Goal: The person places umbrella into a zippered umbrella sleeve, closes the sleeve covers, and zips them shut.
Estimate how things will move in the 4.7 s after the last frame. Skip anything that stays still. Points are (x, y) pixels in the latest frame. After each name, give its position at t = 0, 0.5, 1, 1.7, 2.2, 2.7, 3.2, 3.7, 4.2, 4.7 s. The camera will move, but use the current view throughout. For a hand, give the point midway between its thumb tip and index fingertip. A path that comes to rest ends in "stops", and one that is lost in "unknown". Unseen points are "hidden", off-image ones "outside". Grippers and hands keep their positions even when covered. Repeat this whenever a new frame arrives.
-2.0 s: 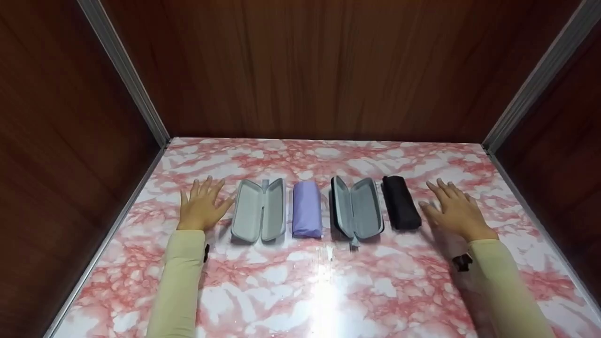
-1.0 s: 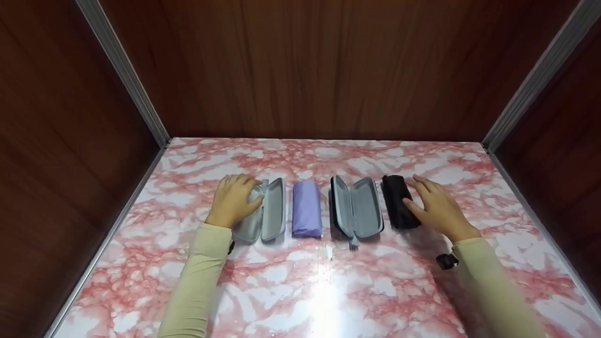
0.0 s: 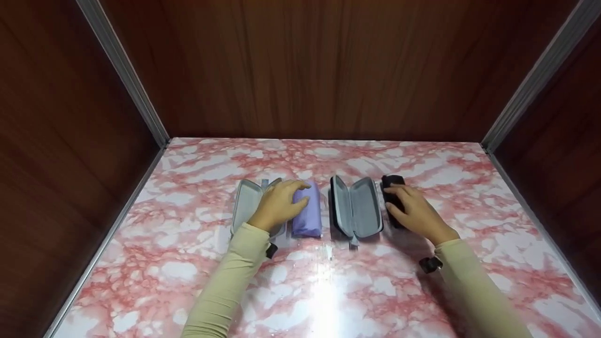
left hand: (314, 189) (331, 193) (339, 197) (342, 202) (344, 203) (347, 200) stops
right hand: (390, 194) (384, 192) (381, 189) (380, 194) (383, 196) (383, 197) (383, 195) (401, 184) (406, 188) (404, 190)

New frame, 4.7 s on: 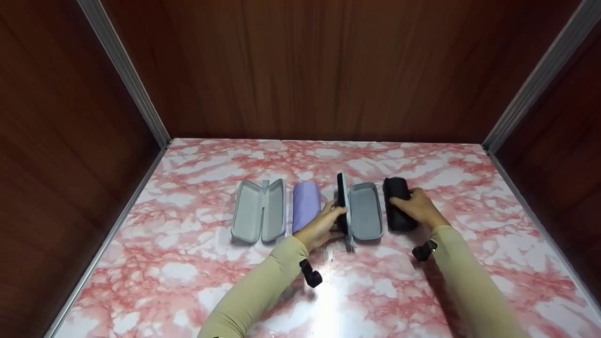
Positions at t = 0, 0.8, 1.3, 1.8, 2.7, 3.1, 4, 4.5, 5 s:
black folded umbrella: (400, 204) (400, 202) (390, 200) (373, 204) (369, 209) (369, 210) (376, 211) hidden hidden
left hand: (348, 200) (348, 201) (349, 200) (349, 201) (351, 201) (352, 201) (364, 200) (374, 208) (375, 210)
right hand: (405, 191) (406, 189) (395, 185) (378, 190) (374, 196) (372, 199) (380, 198) (387, 198) (388, 200)

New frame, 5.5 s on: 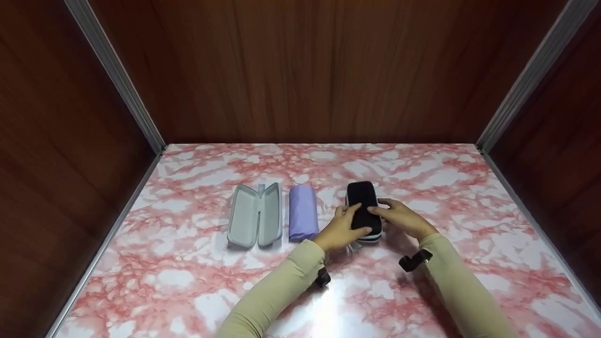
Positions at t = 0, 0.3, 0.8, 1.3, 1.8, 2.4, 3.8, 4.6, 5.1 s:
black zippered umbrella case: (363, 211) (362, 211) (363, 209) (365, 204) (369, 205) (365, 216) (348, 202) stops
left hand: (369, 211) (368, 212) (368, 209) (362, 206) (359, 207) (354, 201) (337, 193) (337, 195) (355, 201)
right hand: (378, 201) (375, 204) (373, 201) (375, 198) (379, 198) (372, 205) (363, 208) (363, 203) (364, 200)

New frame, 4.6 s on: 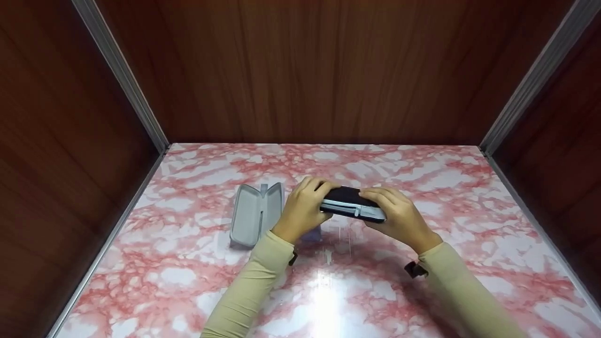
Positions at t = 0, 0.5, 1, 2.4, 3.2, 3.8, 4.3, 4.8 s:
left hand: (340, 196) (358, 201) (359, 208) (352, 204) (349, 203) (344, 202) (339, 200) (335, 199)

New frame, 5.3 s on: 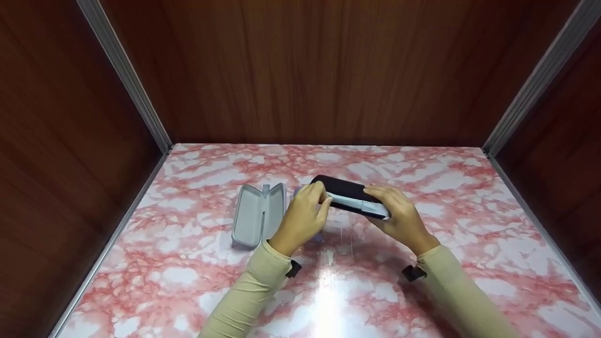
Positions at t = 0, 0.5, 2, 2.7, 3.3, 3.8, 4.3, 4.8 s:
left hand: (333, 197) (332, 195) (327, 190) (324, 190) (320, 189) stops
right hand: (369, 199) (370, 199) (371, 190) (372, 189) (373, 189) stops

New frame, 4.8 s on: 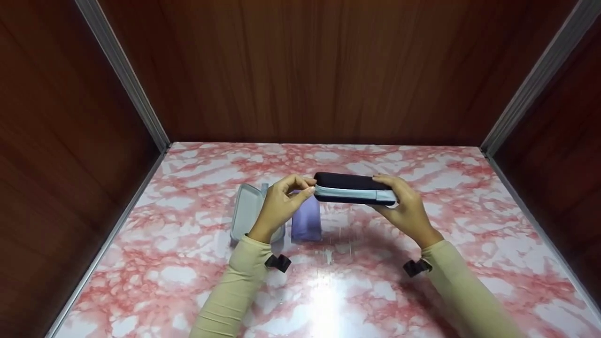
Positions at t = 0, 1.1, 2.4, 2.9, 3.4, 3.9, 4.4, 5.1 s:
left hand: (316, 188) (332, 191) (347, 195) (353, 194) (368, 204) (366, 199) stops
right hand: (376, 189) (374, 193) (357, 194) (359, 194) stops

